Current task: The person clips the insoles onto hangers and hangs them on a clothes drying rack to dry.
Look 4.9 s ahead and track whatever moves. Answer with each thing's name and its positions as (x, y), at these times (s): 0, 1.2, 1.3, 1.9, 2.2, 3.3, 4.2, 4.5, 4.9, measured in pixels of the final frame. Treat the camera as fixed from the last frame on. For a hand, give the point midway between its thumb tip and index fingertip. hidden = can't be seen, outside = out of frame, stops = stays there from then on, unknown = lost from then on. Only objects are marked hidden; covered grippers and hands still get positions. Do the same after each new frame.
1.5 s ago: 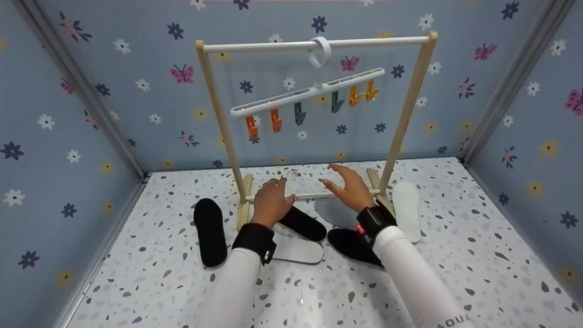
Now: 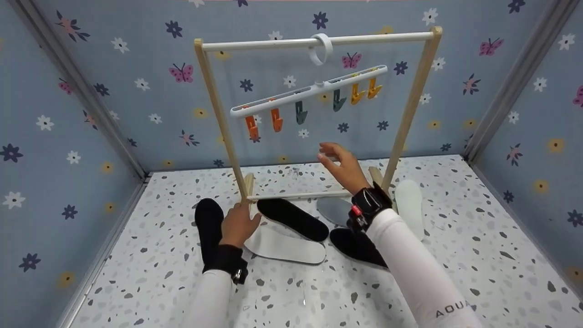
black insole: (209, 231) (209, 231) (209, 231) (214, 232) (214, 232) (215, 231) (226, 213) (232, 210) (235, 208)
left hand: (248, 204) (196, 218) (196, 220) (192, 225) (195, 225) (193, 227) (208, 198) (214, 199) (215, 196)
right hand: (312, 146) (308, 123) (308, 122) (303, 113) (301, 109) (296, 101) stops

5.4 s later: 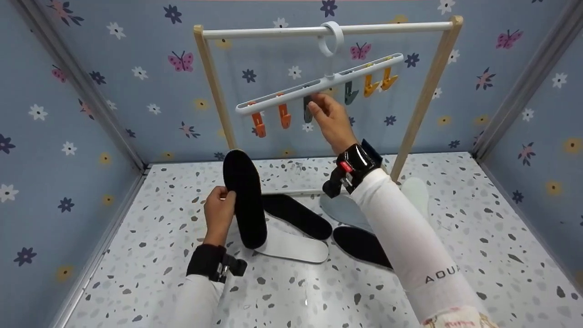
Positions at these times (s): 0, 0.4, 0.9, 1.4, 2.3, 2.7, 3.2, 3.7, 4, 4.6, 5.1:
black insole: (248, 199) (262, 194) (277, 191) (293, 178) (301, 170) (303, 169) (304, 166) (305, 165) (305, 164) (305, 160) (306, 157)
left hand: (227, 189) (243, 185) (260, 180) (274, 170) (283, 161) (284, 161) (286, 159) (287, 158) (287, 158) (285, 160) (280, 166)

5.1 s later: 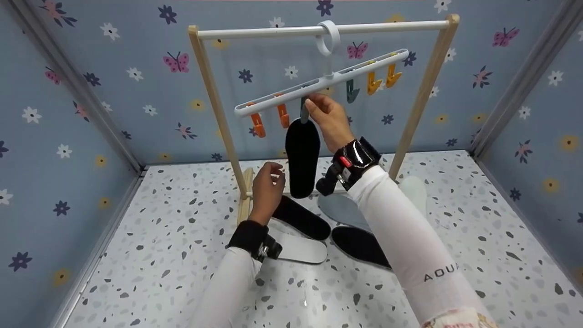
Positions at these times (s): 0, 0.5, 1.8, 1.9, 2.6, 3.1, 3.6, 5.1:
left hand: (277, 166) (269, 173) (249, 205) (247, 208) (234, 229) (235, 237) (240, 237) (254, 207)
right hand: (300, 96) (300, 96) (302, 100) (303, 102) (308, 110) (307, 118) (301, 124) (287, 120)

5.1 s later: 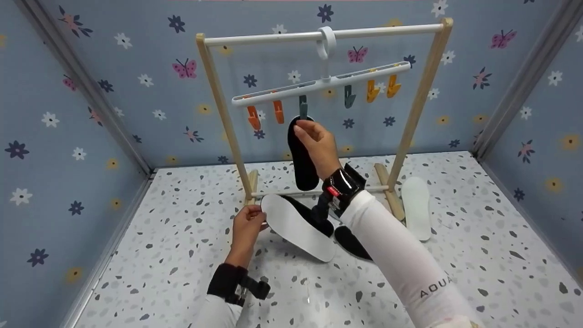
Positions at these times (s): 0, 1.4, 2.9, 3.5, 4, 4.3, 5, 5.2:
white insole: (296, 229) (289, 212) (284, 201) (283, 197) (283, 193) (284, 188) (284, 180) (284, 176)
left hand: (258, 206) (259, 186) (262, 176) (262, 171) (262, 165) (265, 158) (267, 148) (265, 145)
right hand: (289, 122) (274, 106) (266, 99) (265, 101) stops

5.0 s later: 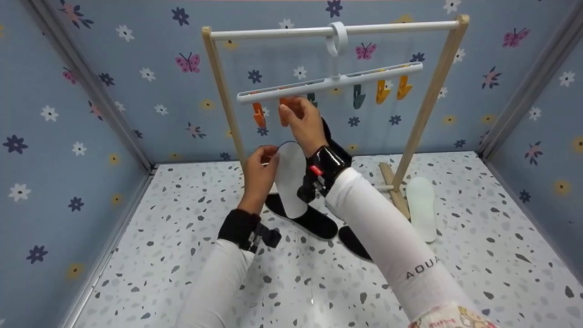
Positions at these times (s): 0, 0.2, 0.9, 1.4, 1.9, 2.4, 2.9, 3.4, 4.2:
white insole: (291, 179) (289, 176) (288, 168) (290, 166) (293, 163) (293, 162) (293, 161) (293, 160) (301, 147)
left hand: (272, 146) (271, 144) (269, 137) (270, 135) (272, 132) (273, 131) (272, 131) (272, 134) (267, 152)

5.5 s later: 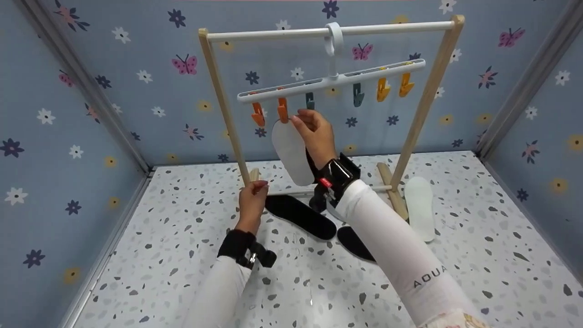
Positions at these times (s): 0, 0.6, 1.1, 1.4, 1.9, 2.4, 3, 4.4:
black insole: (311, 162) (311, 162) (312, 152) (315, 150) (318, 145) stops
left hand: (261, 180) (263, 188) (262, 197) (263, 203) (266, 200) (266, 201) (270, 202) (266, 207)
right hand: (289, 111) (295, 120) (299, 132) (299, 136) (300, 140) (304, 141) (308, 144) (309, 148)

